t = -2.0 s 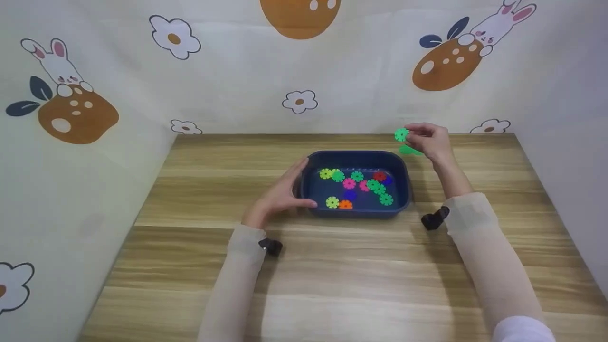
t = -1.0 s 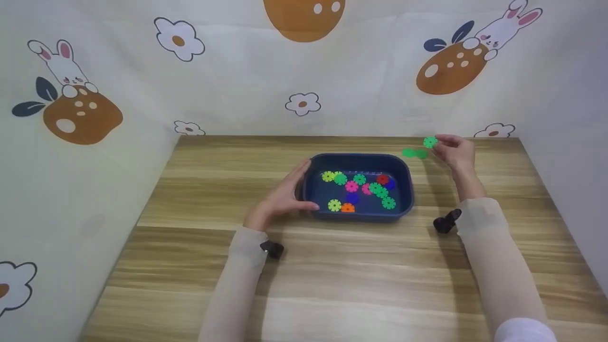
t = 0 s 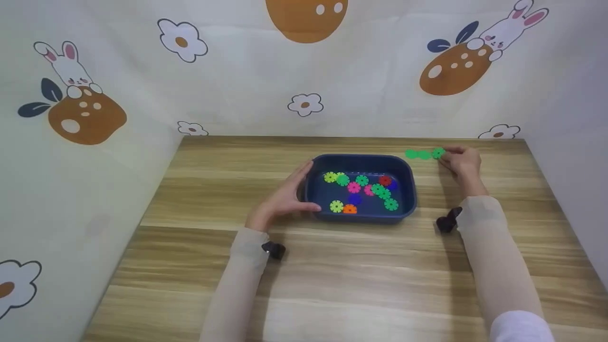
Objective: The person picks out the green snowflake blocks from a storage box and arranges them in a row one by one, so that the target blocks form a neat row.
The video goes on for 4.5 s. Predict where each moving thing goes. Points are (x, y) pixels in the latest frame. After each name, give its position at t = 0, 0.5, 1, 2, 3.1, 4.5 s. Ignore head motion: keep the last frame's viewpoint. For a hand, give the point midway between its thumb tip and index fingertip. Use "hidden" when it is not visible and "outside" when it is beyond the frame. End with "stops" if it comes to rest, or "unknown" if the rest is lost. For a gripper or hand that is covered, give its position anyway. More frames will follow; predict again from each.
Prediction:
right hand: (439, 155) (439, 157) (441, 156) (432, 152) (401, 145) (347, 165)

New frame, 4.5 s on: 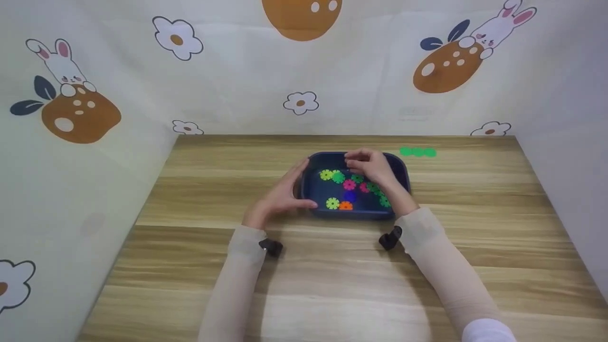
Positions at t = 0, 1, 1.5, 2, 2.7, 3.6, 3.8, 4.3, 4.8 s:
green snowflake block: (338, 178) (336, 179) (335, 179) (335, 174) (341, 163) (366, 147) (371, 145) (386, 141) (402, 138)
right hand: (343, 162) (335, 179) (333, 181) (334, 172) (341, 161) (368, 145) (373, 143) (388, 138) (403, 137)

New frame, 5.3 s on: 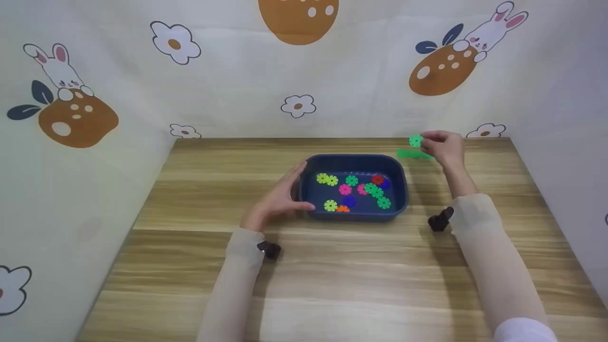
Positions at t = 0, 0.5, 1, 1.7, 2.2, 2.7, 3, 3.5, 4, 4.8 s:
green snowflake block: (416, 141) (431, 144) (437, 151) (439, 155) stops
right hand: (419, 141) (435, 145) (438, 153) (442, 157) (444, 157) (443, 158) (440, 157) (435, 158) (427, 158) (410, 155)

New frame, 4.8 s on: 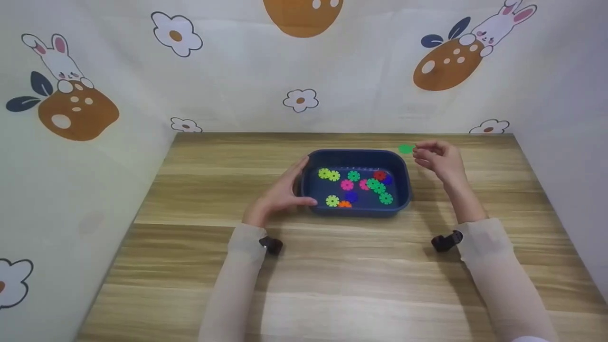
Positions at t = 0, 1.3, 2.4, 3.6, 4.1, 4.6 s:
green snowflake block: (372, 183) (372, 183) (366, 186) (356, 188) (355, 180) (367, 162)
right hand: (413, 151) (364, 166) (358, 189) (352, 187) (352, 179) (367, 160)

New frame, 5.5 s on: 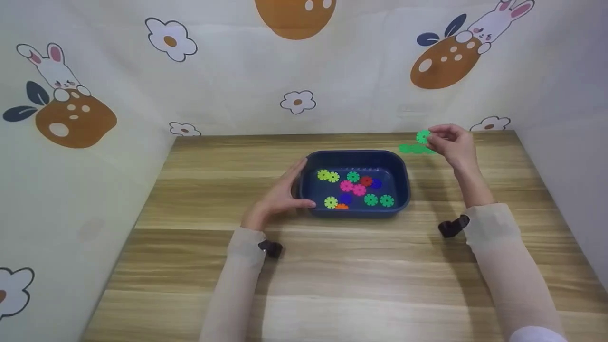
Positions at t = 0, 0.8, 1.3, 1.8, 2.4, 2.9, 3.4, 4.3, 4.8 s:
green snowflake block: (424, 137) (455, 148) stops
right hand: (424, 137) (454, 148) (456, 155) (456, 155) (457, 154) (451, 152) (432, 148) (381, 150) (355, 165)

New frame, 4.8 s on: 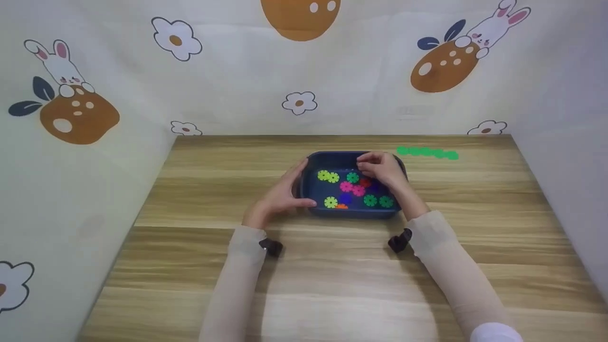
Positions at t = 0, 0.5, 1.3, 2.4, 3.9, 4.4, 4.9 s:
green snowflake block: (352, 178) (352, 178) (351, 180) (419, 131) (467, 155) (467, 157) hidden
right hand: (355, 166) (351, 177) (350, 179) (420, 130) (468, 157) (469, 159) (450, 148)

